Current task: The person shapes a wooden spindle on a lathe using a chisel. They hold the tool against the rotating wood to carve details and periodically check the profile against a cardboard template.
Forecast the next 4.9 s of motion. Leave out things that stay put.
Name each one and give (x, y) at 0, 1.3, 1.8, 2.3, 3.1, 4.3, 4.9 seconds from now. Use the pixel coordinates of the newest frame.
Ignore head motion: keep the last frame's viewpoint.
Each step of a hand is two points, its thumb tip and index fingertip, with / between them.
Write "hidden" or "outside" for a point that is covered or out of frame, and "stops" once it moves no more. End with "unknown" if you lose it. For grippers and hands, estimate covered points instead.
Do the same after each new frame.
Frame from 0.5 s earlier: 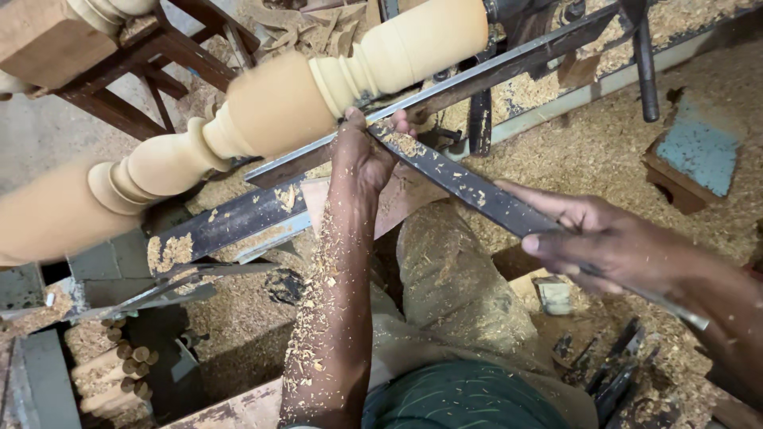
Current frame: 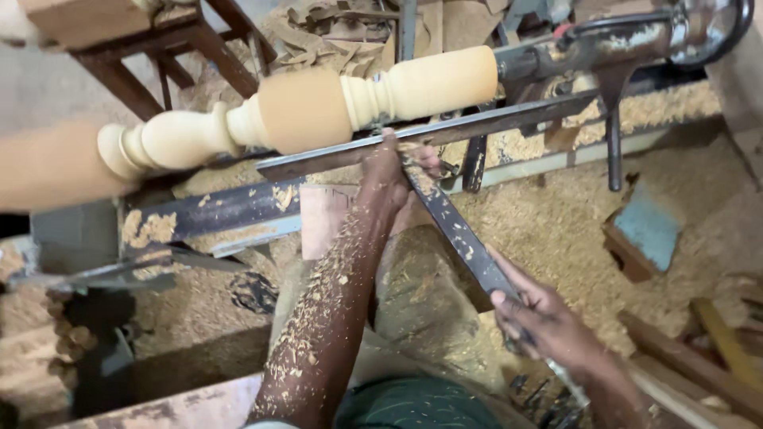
long flat metal chisel: (482, 265) (463, 266) (474, 264) (463, 272) stops
left hand: (383, 130)/(420, 141) (390, 117)/(406, 129) (386, 116)/(405, 127) (393, 117)/(402, 124) (394, 119)/(410, 127) stops
right hand: (493, 298)/(494, 244) (464, 299)/(473, 241) (476, 297)/(481, 239) (458, 302)/(467, 248) (467, 298)/(475, 247) (456, 303)/(471, 248) (459, 299)/(468, 245)

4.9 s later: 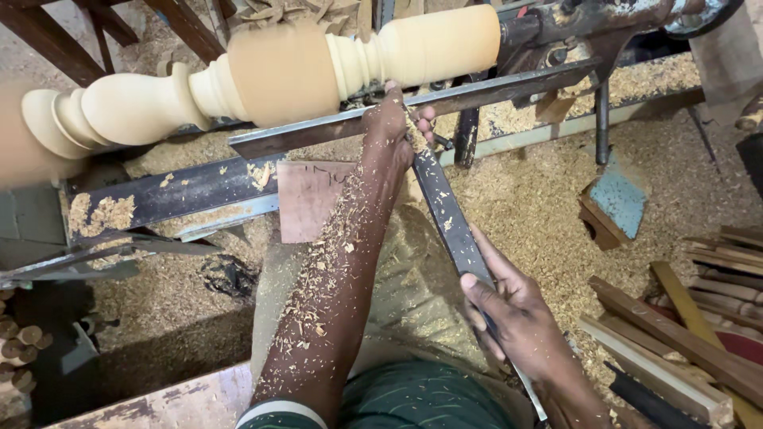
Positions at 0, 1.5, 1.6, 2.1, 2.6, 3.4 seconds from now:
long flat metal chisel: (463, 248) (465, 254) (463, 252) (454, 256) (491, 250) (463, 256)
right hand: (463, 280)/(470, 223) (473, 285)/(477, 225) (471, 283)/(475, 226) (458, 285)/(466, 231) (497, 272)/(497, 218) (468, 284)/(475, 230)

